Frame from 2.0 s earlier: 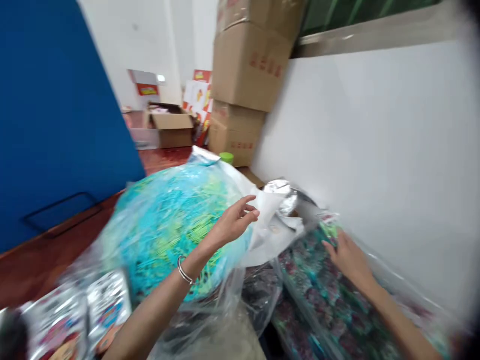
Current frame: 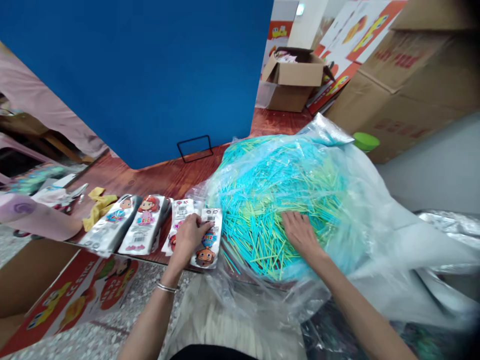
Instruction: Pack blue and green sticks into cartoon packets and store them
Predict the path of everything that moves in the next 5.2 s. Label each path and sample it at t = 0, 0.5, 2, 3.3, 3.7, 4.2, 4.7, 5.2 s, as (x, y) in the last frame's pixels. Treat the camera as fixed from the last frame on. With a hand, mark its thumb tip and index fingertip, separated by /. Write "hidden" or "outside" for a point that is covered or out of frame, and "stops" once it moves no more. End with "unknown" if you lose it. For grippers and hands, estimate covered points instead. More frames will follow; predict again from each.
clear cartoon packet: (208, 240) (208, 240) (205, 237) (272, 261) (256, 236) (259, 246) (265, 250) (271, 254)
bunch of green sticks: hidden hidden (267, 236) (274, 246) (283, 238) (281, 248) (315, 225) (302, 227)
left hand: (211, 222)/(202, 224) (198, 216)/(196, 210) (212, 219)/(197, 207) (274, 255)/(275, 261) (260, 222)/(263, 223) (274, 232)/(276, 239) (281, 246)/(277, 236) (286, 252)/(285, 241)
right hand: (288, 223)/(281, 214) (292, 220)/(285, 218) (265, 238)/(258, 240) (265, 249)/(256, 241) (281, 239)/(273, 236) (281, 252)/(273, 244) (316, 217)/(310, 217) (296, 214)/(295, 221)

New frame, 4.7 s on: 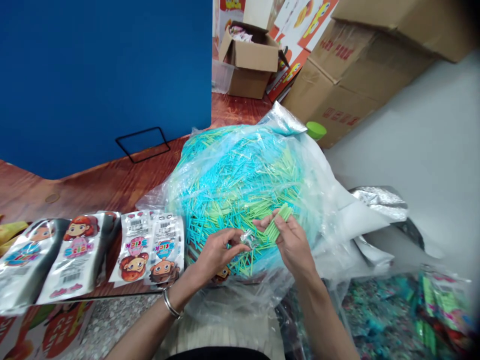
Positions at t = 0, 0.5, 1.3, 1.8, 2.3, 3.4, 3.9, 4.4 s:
clear cartoon packet: (234, 254) (241, 256) (238, 253) (238, 259) (204, 242) (198, 214) stops
clear cartoon packet: (166, 249) (166, 249) (166, 249) (166, 249) (166, 249) (163, 247) (157, 242) (149, 240)
bunch of green sticks: (277, 223) (267, 226) (260, 233) (241, 258) (208, 235) (198, 210) stops
left hand: (249, 248)/(245, 237) (254, 251)/(253, 240) (250, 236)/(257, 234) (251, 244)/(259, 243) (188, 228)/(192, 220) (155, 230)/(155, 232) (147, 229)/(140, 217) (138, 226)/(137, 224)
right hand: (278, 216)/(273, 215) (260, 215)/(261, 220) (262, 240)/(256, 222) (256, 254)/(246, 245) (214, 236)/(216, 240) (264, 224)/(261, 220) (245, 228)/(246, 221) (245, 228)/(246, 228)

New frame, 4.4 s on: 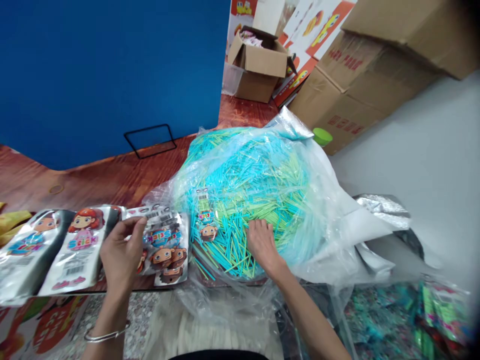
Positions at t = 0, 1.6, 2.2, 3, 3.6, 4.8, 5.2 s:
clear cartoon packet: (155, 236) (239, 265) (220, 237) (230, 242) (232, 241) (237, 249) (238, 248)
bunch of blue sticks: hidden hidden (257, 242) (278, 234) (270, 235) (260, 250) (267, 249)
left hand: (145, 221)/(144, 219) (247, 256)/(251, 260) (213, 216)/(212, 216) (228, 221)/(225, 223) (232, 222)/(229, 223) (247, 229)/(247, 240) (251, 234)/(246, 239)

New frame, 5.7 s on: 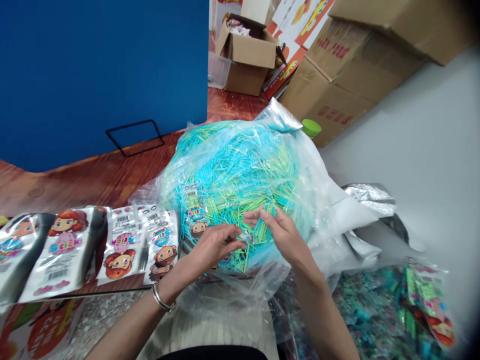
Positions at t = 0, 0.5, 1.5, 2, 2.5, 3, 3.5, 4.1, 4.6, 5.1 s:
clear cartoon packet: (232, 251) (228, 255) (214, 259) (180, 221) (185, 211) stops
clear cartoon packet: (162, 238) (162, 238) (162, 238) (162, 238) (162, 238) (143, 237) (139, 233) (139, 228) (190, 236) (208, 245)
bunch of blue sticks: (263, 223) (254, 223) (222, 255) (188, 214) (187, 206) stops
left hand: (245, 245)/(239, 241) (244, 239)/(242, 235) (235, 237)/(246, 239) (154, 221)/(148, 211) (153, 217)/(140, 216) (140, 214)/(124, 198) (125, 217)/(111, 204) (124, 209)/(129, 213) (178, 217)/(184, 220) (201, 223)/(205, 228)
right hand: (260, 210)/(254, 214) (254, 212)/(247, 214) (241, 245)/(233, 239) (196, 219)/(197, 217) (198, 208)/(201, 195) (244, 231)/(245, 223) (240, 229)/(241, 228) (228, 230)/(232, 225) (227, 221)/(232, 222) (235, 224)/(235, 224)

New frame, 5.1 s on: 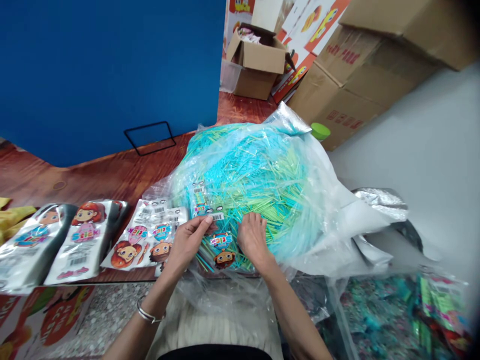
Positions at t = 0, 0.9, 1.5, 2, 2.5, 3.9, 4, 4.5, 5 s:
clear cartoon packet: (218, 240) (217, 236) (226, 238) (243, 241) hidden (225, 230) (231, 233) (236, 244) (232, 245)
bunch of blue sticks: hidden (244, 224) (245, 221) (248, 220) (251, 220) (263, 224) (262, 225) (261, 238) (262, 240)
left hand: (212, 219)/(215, 224) (208, 210)/(210, 217) (221, 212)/(227, 217) (253, 214)/(259, 218) unknown
right hand: (243, 223)/(243, 223) (250, 233)/(246, 231) (239, 226)/(231, 228) unknown

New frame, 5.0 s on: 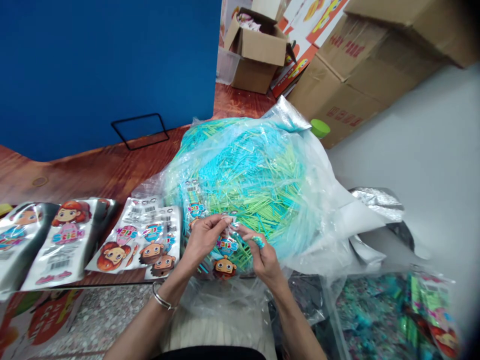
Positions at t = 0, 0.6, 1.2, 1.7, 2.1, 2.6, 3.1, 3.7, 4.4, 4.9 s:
clear cartoon packet: (227, 247) (223, 243) (223, 245) (229, 253) (229, 251) (227, 254) (229, 248) (195, 251) (196, 209) (196, 209)
bunch of blue sticks: (258, 242) (264, 243) (279, 226) (253, 215) (260, 220) (243, 237) (230, 247) (195, 247) (195, 204) (195, 204)
left hand: (232, 219)/(230, 230) (236, 226)/(225, 235) (242, 239)/(234, 238) (245, 243)/(236, 243) (244, 234)/(241, 240) (239, 228)/(233, 245) (236, 231)/(239, 247) (177, 217)/(192, 207) (142, 209)/(135, 211) (128, 207)/(125, 198)
right hand: (248, 244)/(242, 239) (253, 244)/(248, 239) (273, 220)/(265, 220) (248, 209)/(238, 210) (251, 220)/(235, 214) (251, 238)/(248, 213) (237, 240)/(231, 237) (200, 231)/(202, 228) (219, 207)/(219, 195) (264, 215)/(266, 212)

